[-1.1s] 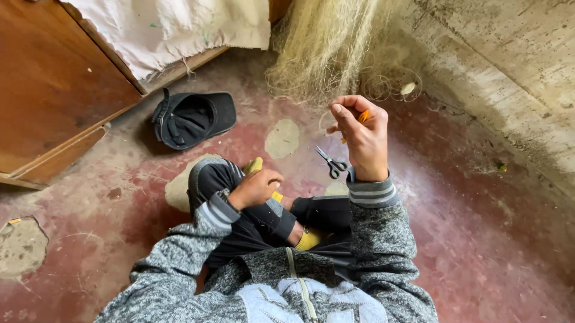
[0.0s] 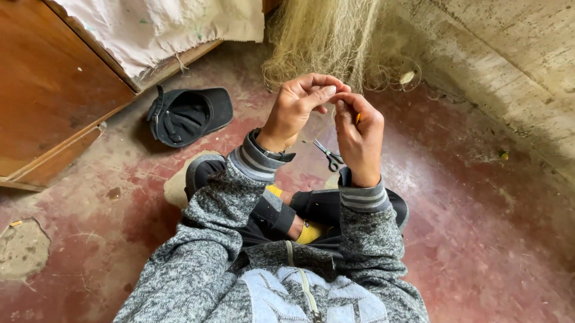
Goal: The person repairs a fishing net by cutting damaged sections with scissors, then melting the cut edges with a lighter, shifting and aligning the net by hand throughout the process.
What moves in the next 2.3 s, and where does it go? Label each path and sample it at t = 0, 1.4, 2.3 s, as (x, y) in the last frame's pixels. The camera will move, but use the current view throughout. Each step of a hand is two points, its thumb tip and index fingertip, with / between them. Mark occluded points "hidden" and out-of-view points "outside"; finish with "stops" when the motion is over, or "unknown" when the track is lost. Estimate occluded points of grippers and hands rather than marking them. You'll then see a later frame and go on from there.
orange netting needle: (358, 118) (347, 107) (339, 95)
pale fishing net: (329, 43) (337, 20) (314, 22)
left hand: (336, 87)/(342, 80) (322, 61)/(325, 69) (284, 54)/(287, 60)
right hand: (340, 99)/(331, 101) (336, 87)/(321, 90) (370, 73)/(357, 48)

